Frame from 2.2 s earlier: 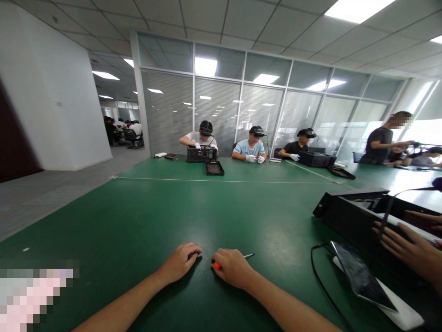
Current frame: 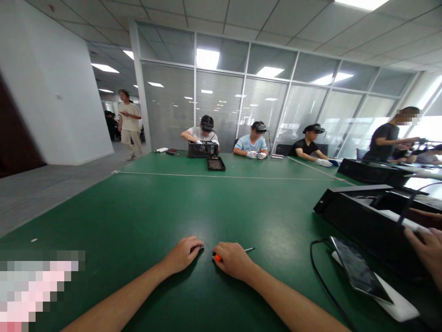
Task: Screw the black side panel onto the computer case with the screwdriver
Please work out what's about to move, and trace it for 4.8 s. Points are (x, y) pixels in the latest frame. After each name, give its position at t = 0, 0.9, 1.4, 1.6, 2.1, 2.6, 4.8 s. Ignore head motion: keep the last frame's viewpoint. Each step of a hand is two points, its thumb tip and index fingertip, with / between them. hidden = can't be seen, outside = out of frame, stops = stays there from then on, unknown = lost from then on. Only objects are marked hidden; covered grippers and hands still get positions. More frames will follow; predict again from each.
orange-handled screwdriver: (229, 255) (229, 255) (228, 255) (228, 255) (235, 291) (310, 277) (300, 215)
open black computer case: (373, 224) (373, 224) (373, 224) (373, 224) (373, 224) (258, 206) (159, 217)
black case panel: hidden hidden hidden hidden (243, 174) (243, 174) (255, 208)
left hand: (201, 247)/(206, 249) (199, 247)/(203, 246) (200, 247)/(201, 249) (200, 247)/(201, 249) (237, 217)/(241, 217) (256, 207)/(256, 209) (140, 193)/(134, 198)
right hand: (217, 259)/(216, 256) (217, 259)/(216, 256) (216, 259)/(216, 256) (216, 260)/(216, 256) (215, 301)/(219, 292) (285, 264)/(282, 255) (282, 204)/(289, 210)

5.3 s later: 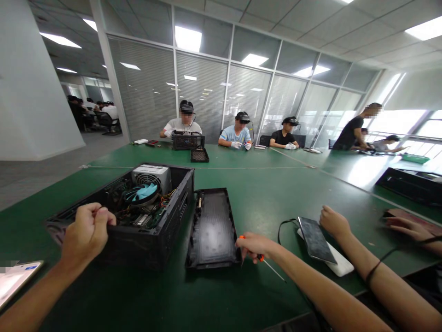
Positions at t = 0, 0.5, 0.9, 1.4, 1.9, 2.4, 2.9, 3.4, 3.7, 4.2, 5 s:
orange-handled screwdriver: (260, 256) (198, 290) (228, 231) (224, 228) (229, 194) (218, 187) (214, 188) (207, 186) stops
open black computer case: (130, 216) (139, 203) (140, 196) stops
black case panel: (212, 228) (171, 248) (169, 249) (165, 247) (169, 240) stops
left hand: (105, 213)/(105, 214) (88, 181)/(87, 182) (96, 172)/(93, 173) (189, 213)/(192, 208) (200, 204)/(202, 204) (201, 203)/(201, 205) (202, 205)/(201, 208) (200, 204)/(198, 207) stops
right hand: (237, 246)/(242, 253) (168, 283)/(176, 297) (210, 235)/(214, 229) (207, 227)/(209, 223) (226, 196)/(224, 194) (219, 177)/(219, 181) (215, 179)/(215, 183) (205, 178)/(207, 180) stops

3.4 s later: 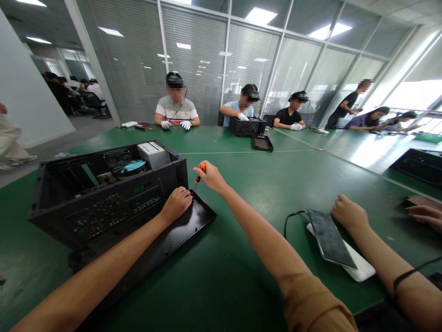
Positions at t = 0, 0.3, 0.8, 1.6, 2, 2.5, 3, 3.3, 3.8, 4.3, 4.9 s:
right hand: (196, 169)/(200, 170) (195, 168)/(198, 169) (196, 168)/(200, 170) (194, 167)/(197, 168) (193, 165)/(194, 167) (185, 168)/(189, 166) (184, 167)/(188, 165) (185, 166)/(187, 166) (195, 168)/(192, 166) (197, 171)/(193, 168) (191, 171)/(191, 167)

